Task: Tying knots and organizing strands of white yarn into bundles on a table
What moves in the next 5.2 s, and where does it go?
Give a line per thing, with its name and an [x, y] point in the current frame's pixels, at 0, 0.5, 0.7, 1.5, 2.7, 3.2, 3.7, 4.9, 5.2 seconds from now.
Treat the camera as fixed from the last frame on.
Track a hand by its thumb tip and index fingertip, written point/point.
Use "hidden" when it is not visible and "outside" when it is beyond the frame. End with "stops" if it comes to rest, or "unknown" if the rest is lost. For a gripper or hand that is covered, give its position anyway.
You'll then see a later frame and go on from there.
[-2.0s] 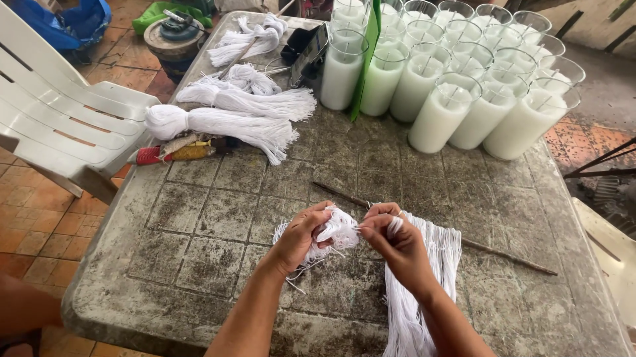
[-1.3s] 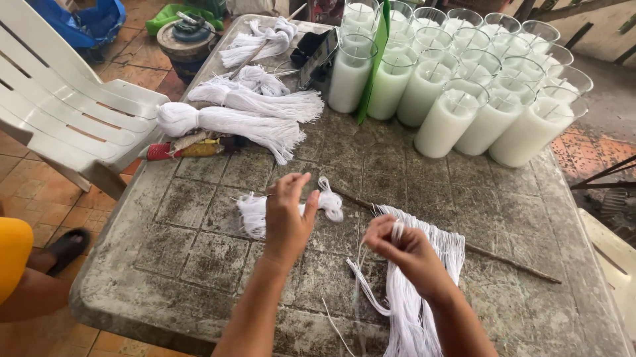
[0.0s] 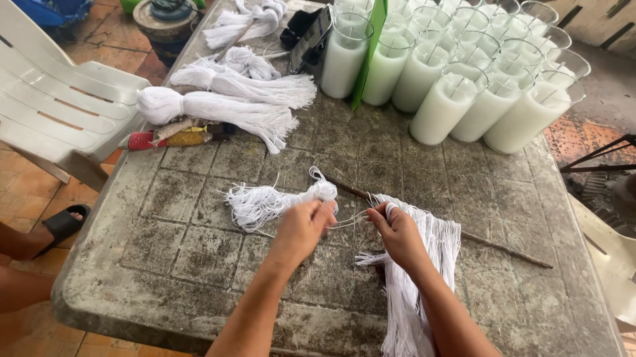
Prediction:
bunch of looped white yarn strands: [391, 210] [377, 218] [382, 218] [376, 225] [388, 212] [390, 212] [392, 209] [378, 214] [375, 235]
white yarn strand: [347, 222] [349, 223] [360, 213] [353, 228] [371, 227] [353, 220] [375, 222] [352, 212] [350, 215]
left hand: [337, 206]/[334, 220] [345, 204]/[355, 213] [361, 218]/[364, 229] [357, 212]/[353, 227] [369, 241]/[374, 244] [357, 221]/[365, 213] [375, 229]/[364, 224] [338, 207]/[340, 207] [344, 213]/[345, 217]
right hand: [371, 212]/[369, 221] [357, 222]/[348, 219] [361, 216]/[352, 213] [350, 231]/[352, 244] [366, 221]/[364, 215] [371, 226]/[368, 220] [371, 219]/[373, 217] [370, 214]/[368, 229] [371, 211]/[359, 214]

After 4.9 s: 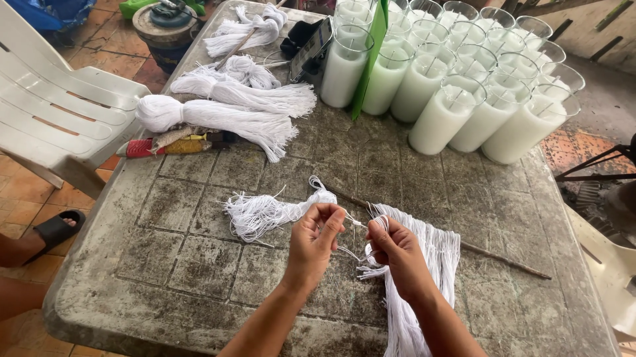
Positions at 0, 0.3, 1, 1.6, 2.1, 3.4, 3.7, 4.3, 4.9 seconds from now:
small tangled white yarn bundle: [270, 212] [270, 212] [270, 212] [270, 212] [270, 212] [265, 211] [301, 212] [285, 200] [287, 216]
bunch of looped white yarn strands: [381, 225] [378, 246] [367, 227] [386, 229] [381, 235] [391, 233] [409, 216] [392, 259] [415, 227]
white yarn strand: [355, 223] [354, 227] [355, 240] hidden hidden hidden hidden hidden hidden
white yarn strand: hidden hidden hidden hidden hidden hidden hidden [346, 230] [349, 302]
left hand: [342, 218]/[343, 218] [347, 225]/[349, 228] [350, 222]/[345, 221] [372, 240]/[366, 238] [368, 249]/[385, 230] [312, 205]/[302, 191] [333, 211]/[330, 206] [274, 189]/[274, 185] [370, 243]/[385, 230]
right hand: [372, 226]/[371, 241] [374, 222]/[361, 225] [359, 235]/[352, 240] [397, 217]/[371, 205] [389, 218]/[369, 210] [410, 212]/[391, 204] [389, 216]/[381, 198] [428, 279]/[435, 284] [376, 231]/[375, 226]

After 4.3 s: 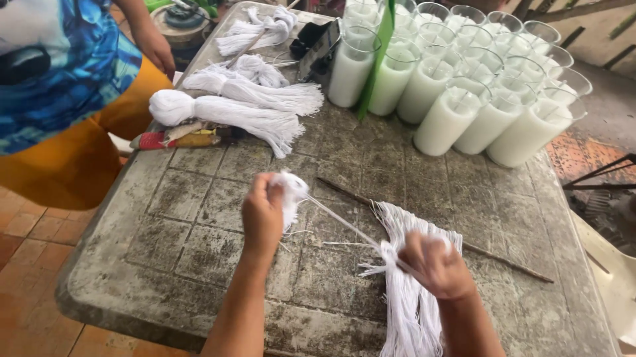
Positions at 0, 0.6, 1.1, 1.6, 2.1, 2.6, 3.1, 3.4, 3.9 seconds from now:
small tangled white yarn bundle: [288, 196] [288, 212] stops
bunch of looped white yarn strands: [390, 254] [414, 224] [389, 220] [378, 229] [380, 229] [384, 223] [388, 225] [389, 222] [407, 215]
white yarn strand: [346, 224] [347, 296] [362, 245] [352, 225] [351, 231] [355, 225] [364, 222] [364, 233] [363, 233]
left hand: [277, 184]/[278, 180] [369, 238]/[385, 227] [350, 246]/[348, 261] [358, 223]/[363, 235] [361, 249]/[362, 244] [356, 236]/[358, 227] [368, 242]/[369, 223] [365, 245]/[367, 243] [347, 242]/[348, 243]
right hand: [425, 273]/[431, 279] [376, 227]/[375, 222] [368, 225]/[368, 225] [355, 229]/[352, 241] [356, 232]/[353, 234] [368, 218]/[367, 223] [363, 226]/[360, 226] [372, 223]/[371, 224] [391, 212]/[392, 215]

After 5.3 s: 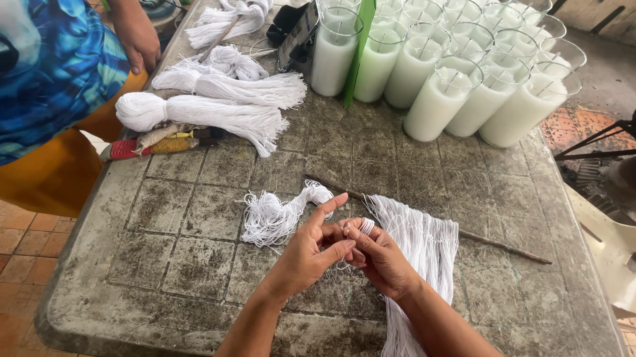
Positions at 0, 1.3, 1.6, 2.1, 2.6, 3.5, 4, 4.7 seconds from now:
bunch of looped white yarn strands: [366, 226] [412, 208] [358, 224] [337, 219] [379, 220] [374, 222] [366, 220] [371, 226]
white yarn strand: [346, 233] [330, 210] [327, 246] [298, 230] [326, 232] [352, 229] [345, 234] [344, 248]
left hand: [354, 242]/[348, 196] [273, 203]/[275, 200] [320, 222]/[319, 222] [314, 231]/[319, 233] [343, 245]/[338, 247] [343, 234]/[350, 229] [333, 225]/[335, 229] [344, 245]/[341, 244]
right hand: [352, 228]/[345, 232] [392, 220]/[394, 214] [332, 240]/[331, 225] [299, 245]/[307, 244] [349, 225]/[352, 226] [357, 229]/[349, 227] [360, 223]/[355, 234] [363, 224]/[344, 235]

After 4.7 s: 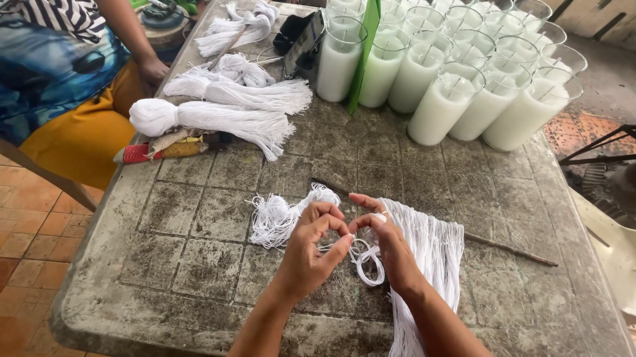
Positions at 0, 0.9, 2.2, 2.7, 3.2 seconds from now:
small tangled white yarn bundle: [282, 217] [282, 217] [282, 220] [303, 223] [311, 220]
bunch of looped white yarn strands: [376, 223] [367, 242] [406, 212] [382, 229] [383, 221]
left hand: [350, 241]/[347, 241] [347, 222]/[338, 219] [331, 216]/[330, 208] [327, 216]/[327, 220] [326, 214]/[327, 213]
right hand: [368, 222]/[349, 233] [363, 228]/[371, 245] [404, 212]/[389, 213] [348, 236]/[349, 233] [354, 230]/[354, 229]

